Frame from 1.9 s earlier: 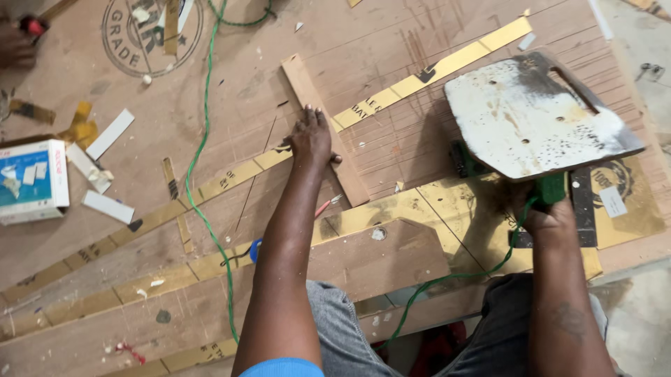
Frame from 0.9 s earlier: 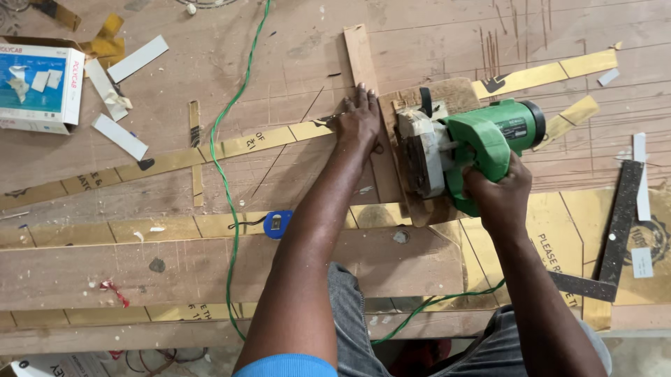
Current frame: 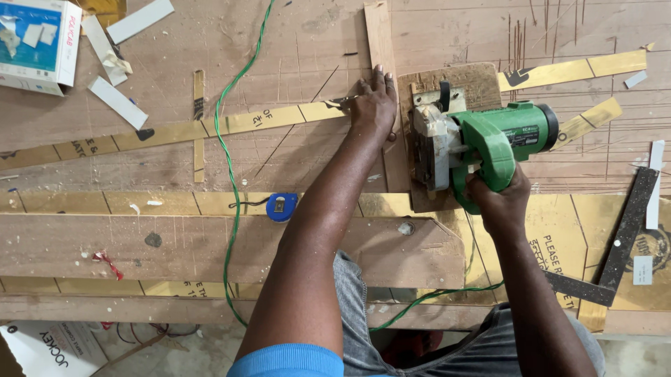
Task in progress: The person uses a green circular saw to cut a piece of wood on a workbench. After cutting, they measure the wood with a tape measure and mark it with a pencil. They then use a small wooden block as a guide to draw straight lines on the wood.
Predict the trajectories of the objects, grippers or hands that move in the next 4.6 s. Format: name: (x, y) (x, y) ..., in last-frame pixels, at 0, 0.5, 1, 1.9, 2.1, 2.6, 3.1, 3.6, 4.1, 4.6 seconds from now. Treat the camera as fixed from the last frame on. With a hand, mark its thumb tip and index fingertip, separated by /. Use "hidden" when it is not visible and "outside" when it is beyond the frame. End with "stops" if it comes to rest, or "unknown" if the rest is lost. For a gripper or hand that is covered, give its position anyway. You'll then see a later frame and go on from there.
green circular saw: (472, 138) (489, 141) (490, 145) (475, 144) (474, 143) (474, 142) stops
left hand: (376, 115)/(387, 73) (375, 130)/(379, 77) (374, 140)/(376, 82) (390, 148)/(385, 76) (390, 147)/(384, 76) (387, 146)/(386, 81) (379, 117)/(383, 80) (369, 108)/(384, 79) (366, 111)/(385, 78) (372, 111)/(385, 76)
right hand: (471, 177)/(478, 161) (504, 172)/(509, 156) (485, 180)/(494, 159) (471, 187)/(478, 170) (466, 180)/(474, 167) (466, 172)/(472, 168) stops

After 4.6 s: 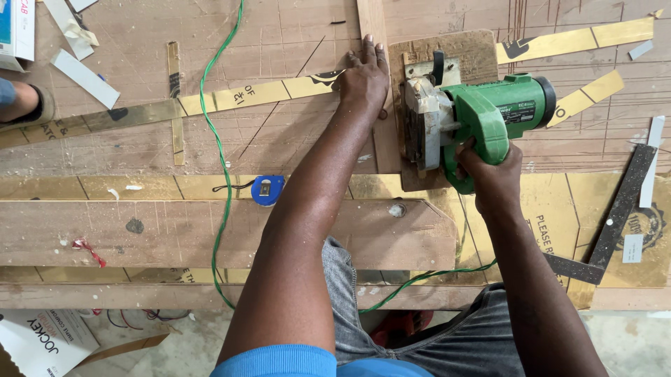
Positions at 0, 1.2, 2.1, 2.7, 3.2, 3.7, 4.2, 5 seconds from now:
green circular saw: (469, 113) (471, 96) (473, 88) (475, 85) (475, 79) (477, 73) (585, 133) (583, 197)
short wooden guide slat: (381, 71) (385, 76) (390, 80) (391, 83) (390, 87) (389, 89) (377, 83) (367, 67)
left hand: (362, 79)/(378, 40) (347, 90)/(386, 50) (371, 102)/(374, 49) (379, 125)/(389, 66) (386, 136)/(393, 67) (382, 135)/(388, 66) (370, 92)/(385, 42) (377, 126)/(375, 41)
right hand: (462, 149)/(463, 145) (460, 128)/(462, 126) (460, 119)/(461, 113) (461, 112)/(465, 106) (460, 104)/(463, 99) (460, 94)/(463, 87) (643, 184)/(638, 172) (600, 263)/(590, 250)

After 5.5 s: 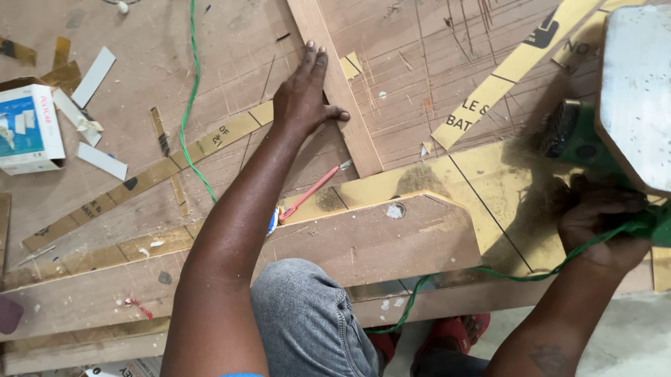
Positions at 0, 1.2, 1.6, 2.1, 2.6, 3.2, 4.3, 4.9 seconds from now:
green circular saw: (624, 126) (666, 120) stops
short wooden guide slat: (332, 73) (357, 94) stops
blue and white tape measure: (274, 219) (284, 206) (271, 214) (268, 215) (239, 220) (213, 293) (384, 238) (435, 240)
short gold laminate strip: (521, 58) (521, 58) (548, 42) (530, 19) (331, 191) (341, 227) (311, 271) (314, 261)
left hand: (349, 124)/(320, 46) (297, 225)/(281, 188) (278, 217)/(262, 200) (277, 216)/(260, 202) (243, 218)/(225, 211) (189, 304)/(187, 289) (246, 261)/(269, 244) (229, 273)/(207, 266)
right hand: (649, 192)/(633, 193) (487, 136)/(510, 114) (478, 107)/(516, 96) (471, 100)/(489, 93) (414, 233)/(413, 216) (424, 238)/(416, 220) (394, 223)/(407, 210) (454, 209)/(465, 202)

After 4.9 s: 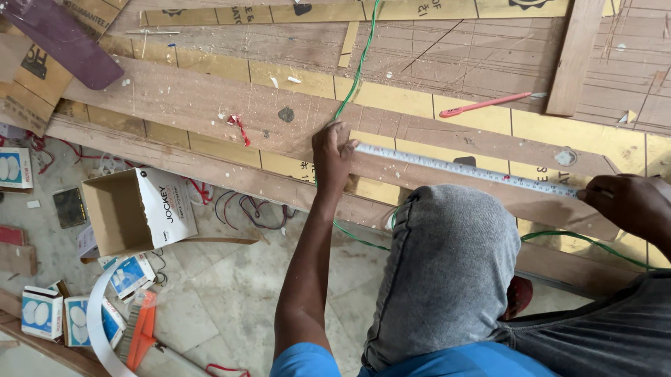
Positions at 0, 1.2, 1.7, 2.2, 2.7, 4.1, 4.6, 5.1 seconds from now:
blue and white tape measure: (598, 196) (581, 190) (578, 190) (582, 193) (620, 198) (624, 201) (621, 210) (618, 221)
short gold laminate strip: (461, 164) (461, 164) (457, 163) (458, 164) (446, 167) (436, 166) (458, 160) (460, 166)
left hand: (355, 141)/(342, 123) (351, 143)/(348, 132) (350, 143)/(347, 128) (351, 143)/(349, 130) (336, 138)/(336, 129) (326, 136)/(327, 125) (331, 146)/(329, 134) (335, 145)/(338, 132)
right hand: (583, 193)/(591, 194) (568, 191)/(581, 196) (562, 190)/(573, 190) (565, 195)/(576, 197) (595, 196)/(608, 192) (604, 196)/(619, 190) unknown

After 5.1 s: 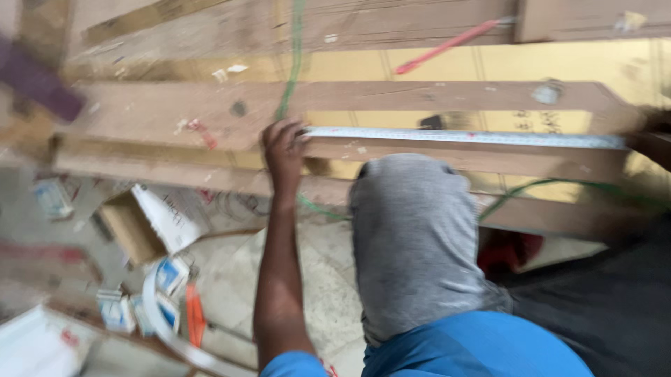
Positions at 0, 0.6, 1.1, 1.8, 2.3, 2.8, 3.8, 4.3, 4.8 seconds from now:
blue and white tape measure: (642, 141) (623, 138) (621, 137) (640, 121) (631, 111) (642, 119) (639, 109) outside (654, 88)
short gold laminate strip: (440, 124) (400, 127) (401, 126) (423, 122) (428, 124) (430, 131) (408, 126) (433, 122) (396, 8)
left hand: (306, 140)/(302, 127) (289, 146)/(287, 132) (291, 144)/(288, 132) (288, 141)/(286, 130) (298, 134)/(291, 123) (298, 135)/(294, 123) (297, 132)/(293, 120) (347, 140)/(334, 120) (325, 124)/(315, 117)
right hand: (603, 129)/(617, 114) (604, 142)/(619, 125) (604, 142)/(618, 129) (607, 132)/(621, 120) unknown

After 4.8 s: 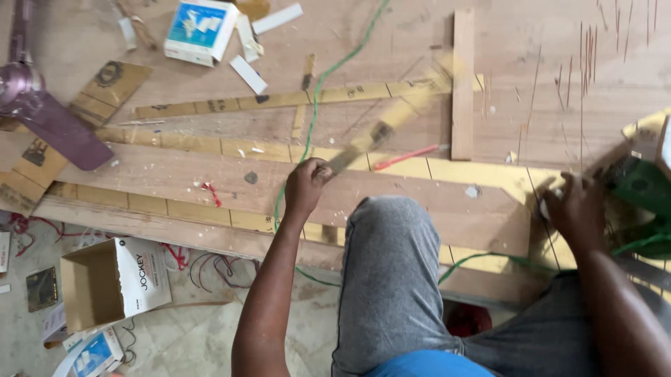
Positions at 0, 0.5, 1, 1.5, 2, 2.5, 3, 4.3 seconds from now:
short wooden guide slat: (462, 85) (462, 85) (462, 85) (462, 85) (462, 85) (462, 85) (470, 82) (459, 201)
blue and white tape measure: (549, 204) (546, 200) (546, 203) (561, 192) (555, 195) (566, 193) stops
long gold laminate strip: (304, 97) (304, 97) (304, 97) (304, 97) (304, 97) (304, 97) (304, 97) (436, 123)
short gold laminate strip: (388, 120) (321, 105) outside outside outside outside outside hidden
left hand: (328, 173)/(322, 167) (326, 155)/(323, 152) outside (371, 128)/(366, 105) (393, 110)/(390, 84) (394, 90)/(392, 67) (395, 86)/(391, 64) (430, 126)/(429, 99)
right hand: (541, 193)/(566, 179) (534, 208)/(548, 185) (539, 216)/(551, 183) (553, 205)/(568, 181) (552, 207)/(563, 182) (521, 164)/(530, 145) (475, 148)/(495, 127) (594, 123)/(586, 120)

